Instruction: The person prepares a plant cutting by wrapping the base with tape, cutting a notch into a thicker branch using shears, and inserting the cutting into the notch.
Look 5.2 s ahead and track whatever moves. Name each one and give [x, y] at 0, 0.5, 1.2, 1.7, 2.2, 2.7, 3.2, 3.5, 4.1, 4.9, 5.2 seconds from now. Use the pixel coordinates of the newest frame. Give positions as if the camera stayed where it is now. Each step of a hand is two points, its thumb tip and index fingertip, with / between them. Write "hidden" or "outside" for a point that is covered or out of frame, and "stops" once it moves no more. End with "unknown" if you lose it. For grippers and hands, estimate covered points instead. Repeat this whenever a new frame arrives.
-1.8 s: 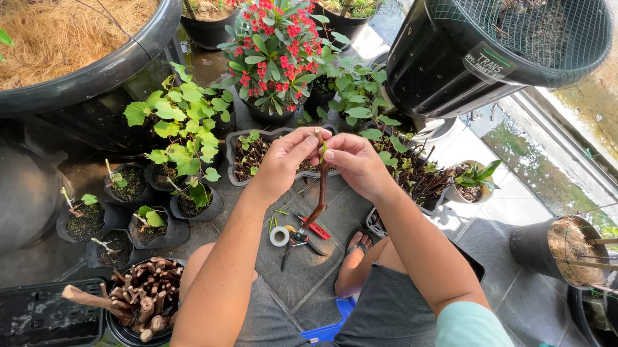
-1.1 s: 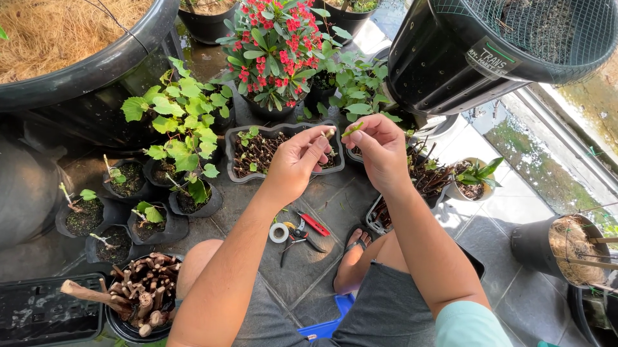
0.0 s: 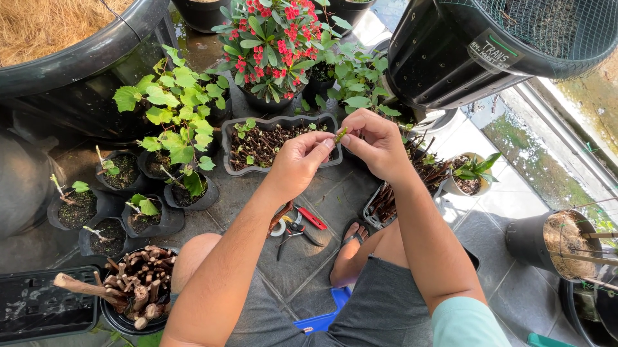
brown woody branch: [295, 191] [302, 199] [307, 190] [283, 159] [246, 157] [233, 165] [261, 168] [269, 171] [292, 182] [287, 197] [286, 192]
small green shoot cutting: [341, 135] [336, 129] [326, 128] [262, 107] [254, 99] [247, 91] [240, 84] [256, 87] [295, 104] [312, 120] [307, 119]
roll of white grafting tape: [278, 227] [278, 227] [278, 227] [278, 227] [278, 228] [277, 198] [275, 138] [276, 119] [322, 134] [334, 142] [335, 144]
left hand: [330, 142]/[338, 138] [327, 137]/[340, 140] [317, 131]/[328, 131] [260, 113]/[276, 113] [208, 106]/[226, 118] [203, 103]/[221, 125] [240, 102]/[259, 100] [252, 103]/[269, 102] [294, 119]/[306, 119] [314, 134]/[316, 142] [312, 135]/[311, 152]
right hand: [339, 137]/[340, 135] [336, 136]/[334, 124] [346, 130]/[343, 122] [312, 148]/[305, 146] [278, 239]/[273, 232] [271, 234]/[275, 233] [269, 136]/[270, 122] [292, 116]/[282, 107] [330, 144]/[333, 112] [341, 147]/[333, 121] [333, 148]/[327, 126]

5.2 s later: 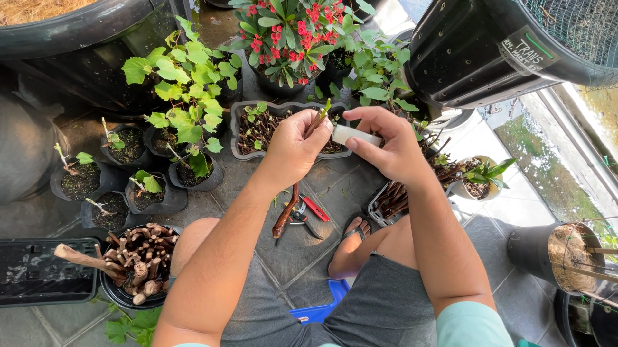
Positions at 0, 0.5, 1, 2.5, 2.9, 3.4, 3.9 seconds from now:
brown woody branch: [296, 183] [296, 185] [311, 178] [306, 186] [302, 186] [307, 188] [308, 189]
small green shoot cutting: [326, 108] [330, 112] [339, 101] [355, 119] [353, 122] [351, 117] [348, 123]
roll of white grafting tape: [355, 138] [350, 146] [350, 136] [370, 138] [369, 140] [363, 137] [363, 137]
left hand: [329, 126]/[326, 143] [332, 130]/[329, 144] [321, 126]/[326, 117] [336, 121]/[338, 122] [334, 122]/[335, 127] [337, 120]/[337, 127] [342, 123]/[341, 132]
right hand: [350, 141]/[346, 117] [340, 143]/[331, 142] [339, 130]/[335, 133] [338, 127]/[343, 132] [339, 131]/[341, 132] [349, 125]/[344, 130] [358, 119]/[352, 112]

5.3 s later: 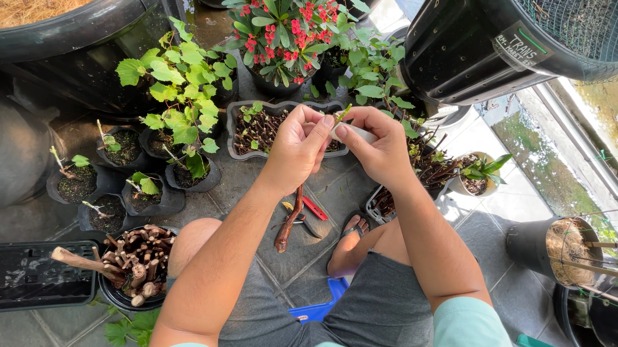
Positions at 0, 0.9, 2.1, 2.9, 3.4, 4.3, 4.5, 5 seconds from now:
brown woody branch: [300, 190] [312, 144] [269, 154] [274, 148] [275, 148] [328, 171] [316, 191] [309, 195]
small green shoot cutting: [343, 115] [348, 124] [352, 108] [350, 105] [349, 113] [351, 118] [351, 119] [350, 128]
roll of white grafting tape: [355, 135] [364, 132] [366, 128] [370, 116] [368, 126] [366, 130] [365, 132] [365, 139]
left hand: [330, 118]/[328, 125] [333, 127]/[342, 130] [339, 129]/[344, 115] [336, 123]/[343, 119] [347, 132]/[345, 124] [326, 123]/[340, 120] [326, 122]/[323, 105] [336, 127]/[341, 132]
right hand: [340, 127]/[341, 117] [343, 131]/[339, 123] [349, 122]/[354, 117] [353, 116]/[355, 117] [346, 122]/[349, 123] [344, 126]/[349, 127] [341, 126]/[349, 127] [342, 136]/[345, 129]

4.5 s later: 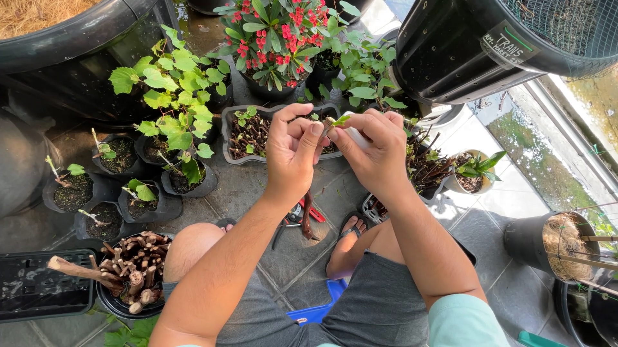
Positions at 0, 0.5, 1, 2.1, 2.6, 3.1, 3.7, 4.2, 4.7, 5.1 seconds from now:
brown woody branch: [309, 193] [302, 197] [283, 172] [256, 168] [252, 163] [304, 153] [305, 146] [316, 178] [319, 191] [318, 188]
left hand: [316, 125]/[313, 108] [326, 130]/[333, 134] [331, 134]/[334, 119] [327, 131]/[334, 119] [329, 127]/[334, 116] [337, 139]/[333, 123] [318, 126]/[329, 118] [311, 124]/[328, 122] [324, 131]/[332, 126] [324, 129]/[332, 124]
right hand: [331, 129]/[339, 129] [333, 138]/[336, 132] [334, 126]/[345, 122] [331, 135]/[338, 126] [346, 132]/[351, 130] [340, 126]/[344, 126] [330, 129]/[343, 122] [335, 128]/[337, 128] [342, 125]/[345, 128] [340, 124]/[345, 127]

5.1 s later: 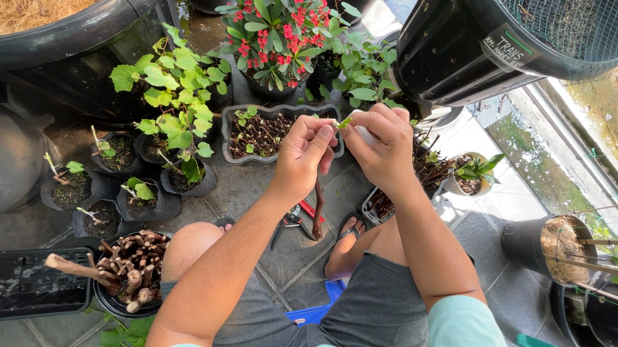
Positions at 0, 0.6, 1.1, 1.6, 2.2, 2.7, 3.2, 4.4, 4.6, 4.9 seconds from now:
brown woody branch: [319, 188] hidden hidden [317, 145] [267, 152] [295, 129] [290, 125] [315, 185] [305, 190] [277, 175]
small green shoot cutting: [344, 122] [333, 122] [330, 124] [334, 117] [343, 108] [329, 98] [328, 101] [352, 132] [346, 129] [340, 126]
roll of white grafting tape: [362, 128] [359, 132] [354, 132] [359, 132] [363, 134] [354, 146] [366, 132] [369, 133] [367, 134] [363, 132]
left hand: [326, 128]/[333, 124] [322, 131]/[336, 129] [320, 128]/[334, 134] [335, 134]/[340, 125] [335, 132]/[334, 116] [317, 115]/[320, 104] [305, 111]/[311, 105] [344, 140]/[348, 140] [341, 135]/[348, 133] [331, 131]/[342, 126]

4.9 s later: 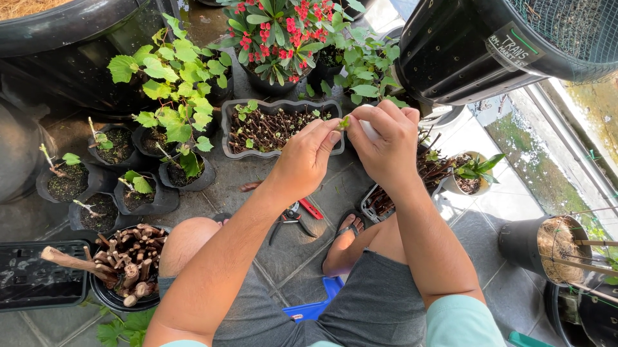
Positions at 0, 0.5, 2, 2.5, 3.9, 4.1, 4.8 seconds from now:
brown woody branch: [280, 172] [265, 166] [289, 126] [317, 147] [316, 184] [313, 187] [316, 139]
small green shoot cutting: [345, 123] [343, 118] [354, 133] [347, 128] [345, 128] [342, 129] [343, 118]
roll of white grafting tape: [368, 130] [381, 131] [359, 154] [354, 158] [350, 154] [349, 152] [354, 130]
left hand: [335, 128]/[346, 123] [338, 132]/[337, 124] [338, 146]/[345, 130] [339, 142]/[333, 131] [328, 128]/[331, 128] [329, 129]/[330, 128] [329, 128]/[332, 119]
right hand: [349, 116]/[352, 120] [359, 117]/[360, 123] [346, 137]/[346, 147] [340, 136]/[340, 148] [336, 143]/[340, 148] [333, 140]/[332, 129] [337, 127]/[339, 116]

